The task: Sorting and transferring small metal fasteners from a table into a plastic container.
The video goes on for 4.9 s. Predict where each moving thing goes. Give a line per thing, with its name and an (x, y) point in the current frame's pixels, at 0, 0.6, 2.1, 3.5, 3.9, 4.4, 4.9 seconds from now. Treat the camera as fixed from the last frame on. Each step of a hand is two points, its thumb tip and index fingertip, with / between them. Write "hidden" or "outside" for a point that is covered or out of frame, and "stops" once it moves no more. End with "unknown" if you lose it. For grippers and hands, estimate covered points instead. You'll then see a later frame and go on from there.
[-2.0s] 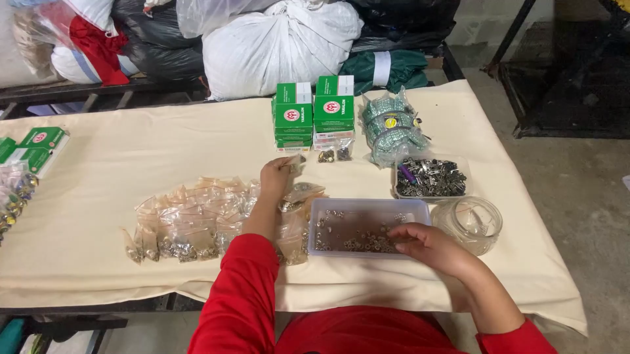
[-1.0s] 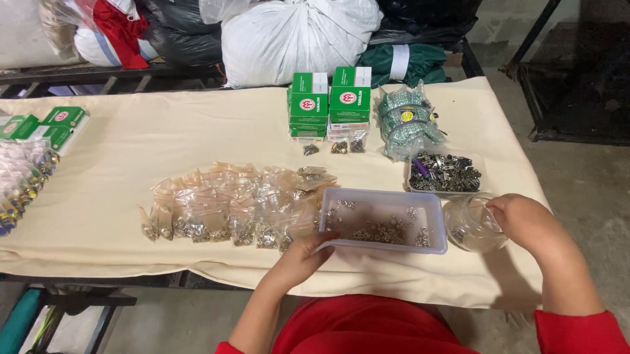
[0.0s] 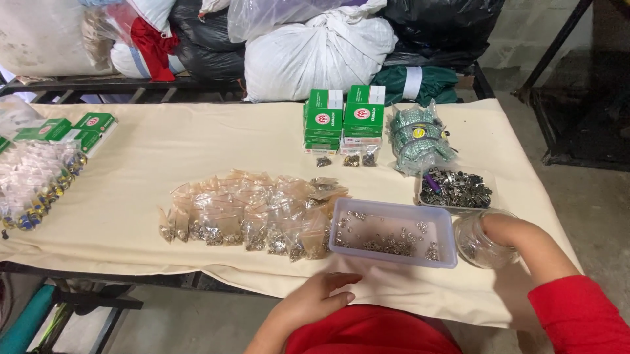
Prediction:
small clear zip bag: hidden (401, 209) (384, 243) (376, 278) (378, 279) (365, 260) (314, 215)
left hand: (349, 295)/(359, 278) (402, 247)/(397, 207) (382, 242)/(377, 240) (384, 284)/(396, 274) (383, 297)/(396, 286) (364, 276)/(373, 256) (318, 225)/(320, 199)
right hand: (484, 233)/(480, 237) (418, 217)/(410, 211) (394, 246)/(390, 244) (388, 289)/(386, 297) (381, 294)/(371, 296) (389, 262)/(376, 252) (347, 229)/(341, 224)

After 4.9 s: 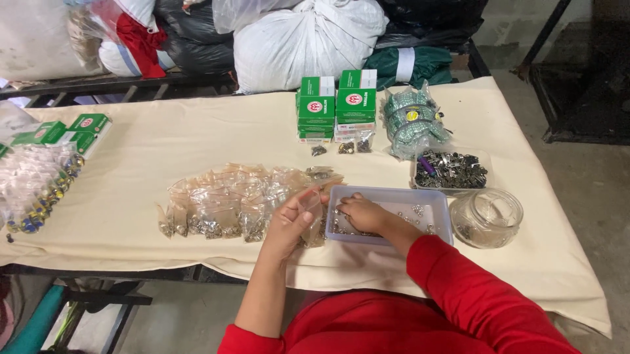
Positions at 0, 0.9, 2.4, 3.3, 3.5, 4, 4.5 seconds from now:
small clear zip bag: (309, 204) (345, 243) (341, 205) (360, 201) stops
handful of small silver fasteners: hidden hidden (380, 222) (378, 192) (373, 193) (374, 190) (377, 188)
left hand: (313, 213)/(315, 187) (357, 255)/(356, 235) (356, 217)/(350, 195) (373, 211)/(362, 192) stops
right hand: (346, 216)/(339, 212) (407, 236)/(410, 232) (379, 220)/(377, 213) (381, 194)/(373, 189) (375, 195)/(366, 190) (375, 191)/(368, 184) (378, 189)/(369, 181)

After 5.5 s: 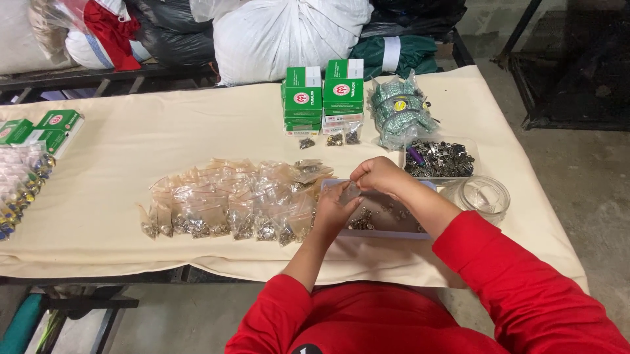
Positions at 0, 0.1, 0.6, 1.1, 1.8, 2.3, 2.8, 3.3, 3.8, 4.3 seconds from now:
handful of small silver fasteners: hidden hidden hidden hidden hidden hidden hidden hidden (386, 203) (386, 187)
right hand: (359, 184)/(353, 177) (361, 183)/(353, 176) (363, 183)/(353, 177) (359, 179)/(348, 178) (360, 220)/(347, 214) (393, 232)/(392, 231) (388, 229)/(390, 221) (396, 224)/(390, 223) (388, 192)/(384, 190) (384, 192)/(375, 185)

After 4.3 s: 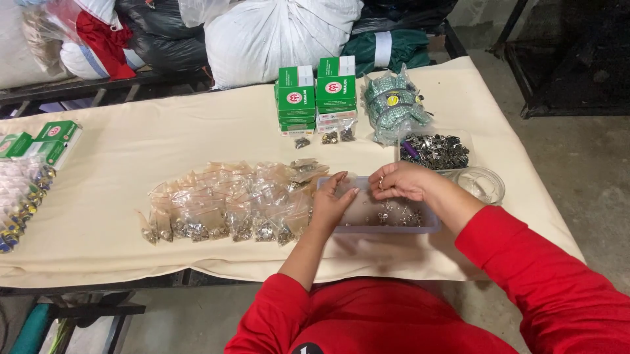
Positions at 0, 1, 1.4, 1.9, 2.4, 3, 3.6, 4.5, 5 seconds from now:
small clear zip bag: (344, 187) (350, 184) (351, 185) (353, 185) (351, 185) (350, 185) (350, 184) (324, 169) (326, 169)
handful of small silver fasteners: (381, 183) (361, 170) (363, 173) (367, 165) hidden hidden hidden hidden hidden
left hand: (358, 191)/(347, 174) (363, 191)/(351, 175) (363, 191)/(352, 175) (365, 191)/(354, 175) (365, 188)/(354, 173) (363, 189)/(354, 173) (364, 188)/(354, 173) (333, 169)/(324, 156) (336, 171)/(326, 157)
right hand: (379, 188)/(370, 181) (362, 170)/(353, 163) (363, 173)/(353, 168) (369, 167)/(359, 161) (365, 167)/(356, 161) (359, 170)/(352, 162) (360, 165)/(350, 165) (387, 214)/(387, 214) (369, 227)/(371, 224)

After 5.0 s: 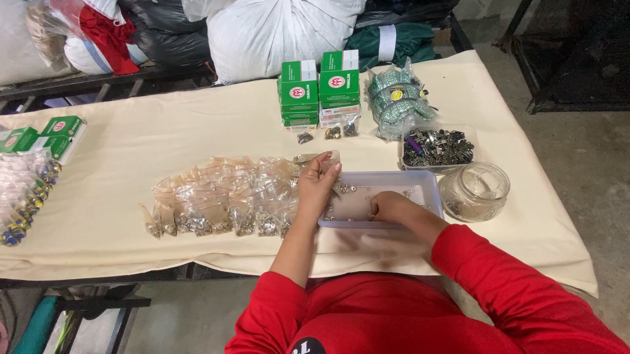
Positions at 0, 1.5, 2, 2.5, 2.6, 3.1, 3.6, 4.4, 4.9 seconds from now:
small clear zip bag: (330, 163) (350, 187) stops
left hand: (340, 165)/(330, 151) (362, 194)/(352, 178) (361, 192)/(352, 176) (361, 192)/(351, 177) (360, 192)/(352, 177) (357, 192)/(351, 184) (356, 194)/(352, 182) (356, 190)/(347, 176) (357, 190)/(348, 176)
right hand: (373, 221)/(375, 219) (358, 169)/(353, 163) (356, 171)/(351, 167) (358, 170)/(352, 167) (356, 171)/(350, 169) (346, 189)/(347, 183) (351, 179)/(349, 177) (374, 219)/(378, 202) (374, 207)/(370, 203)

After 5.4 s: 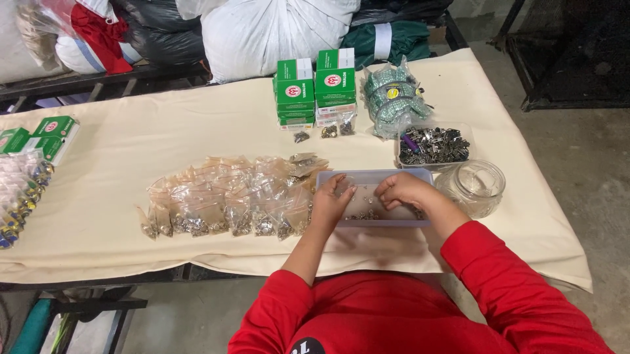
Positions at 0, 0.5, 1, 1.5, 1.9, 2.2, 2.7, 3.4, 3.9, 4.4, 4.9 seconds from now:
small clear zip bag: (343, 186) (347, 184) (345, 184) (345, 185) (344, 186) (344, 186) (346, 185) (345, 184) (345, 184) (356, 189) (351, 177)
handful of small silver fasteners: hidden (358, 172) (355, 175) hidden hidden hidden (355, 170) hidden hidden (356, 194) (348, 184)
left hand: (354, 190)/(345, 176) (356, 191)/(347, 176) (356, 190)/(348, 176) (358, 190)/(348, 176) (358, 191)/(350, 176) (357, 190)/(349, 175) (357, 190)/(348, 176) (356, 190)/(347, 176) (357, 189)/(348, 176) (358, 179)/(360, 167) (355, 189)/(352, 175)
right hand: (381, 201)/(375, 193) (361, 170)/(355, 165) (358, 173)/(352, 166) (354, 179)/(350, 169) (351, 175)/(346, 167) (353, 177)/(347, 170) (357, 170)/(351, 162) (357, 173)/(343, 172) (354, 171)/(341, 173) (357, 176)/(353, 174) (352, 162)/(351, 160)

